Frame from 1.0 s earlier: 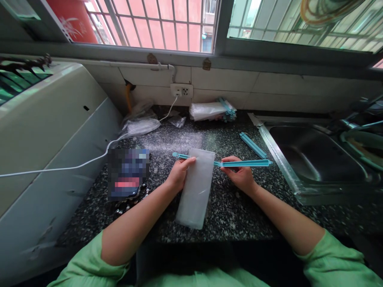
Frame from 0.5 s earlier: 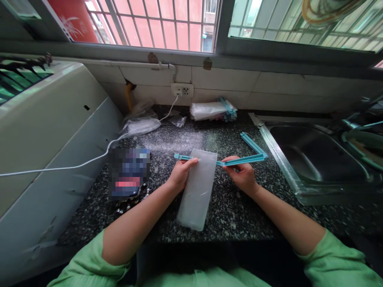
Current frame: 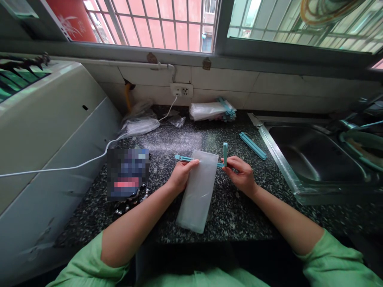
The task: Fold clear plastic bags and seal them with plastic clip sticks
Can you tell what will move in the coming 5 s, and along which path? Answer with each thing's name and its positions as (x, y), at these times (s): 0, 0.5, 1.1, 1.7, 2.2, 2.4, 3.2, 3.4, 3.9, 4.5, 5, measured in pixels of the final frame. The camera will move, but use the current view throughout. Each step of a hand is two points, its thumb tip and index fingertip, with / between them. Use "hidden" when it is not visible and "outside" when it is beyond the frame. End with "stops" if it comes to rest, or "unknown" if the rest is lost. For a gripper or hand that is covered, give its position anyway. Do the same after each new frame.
clear plastic bag: (198, 191) (197, 193) (197, 194) (197, 192) (197, 190) (198, 192) (202, 199) (202, 198) (204, 194) (205, 180) (199, 199)
teal plastic clip stick: (206, 162) (204, 159) (200, 159) (200, 160) (201, 159) (202, 160) (207, 165) (207, 165) (210, 161) (218, 154) (205, 166)
left hand: (201, 161)/(199, 166) (202, 162)/(201, 168) (202, 162)/(201, 168) (204, 165)/(203, 168) (195, 154)/(191, 162) (193, 153)/(189, 162) (200, 158)/(194, 168) (201, 159)/(194, 167) (204, 163)/(200, 172) (206, 169)/(205, 173) (209, 170)/(202, 170)
right hand: (224, 167)/(220, 162) (223, 168)/(219, 163) (220, 169)/(215, 164) (220, 169)/(215, 164) (220, 169)/(215, 163) (219, 170)/(217, 163) (216, 172)/(216, 173) (217, 172)/(217, 173) (219, 168)/(220, 170) (226, 161)/(228, 164) (215, 171)/(216, 171)

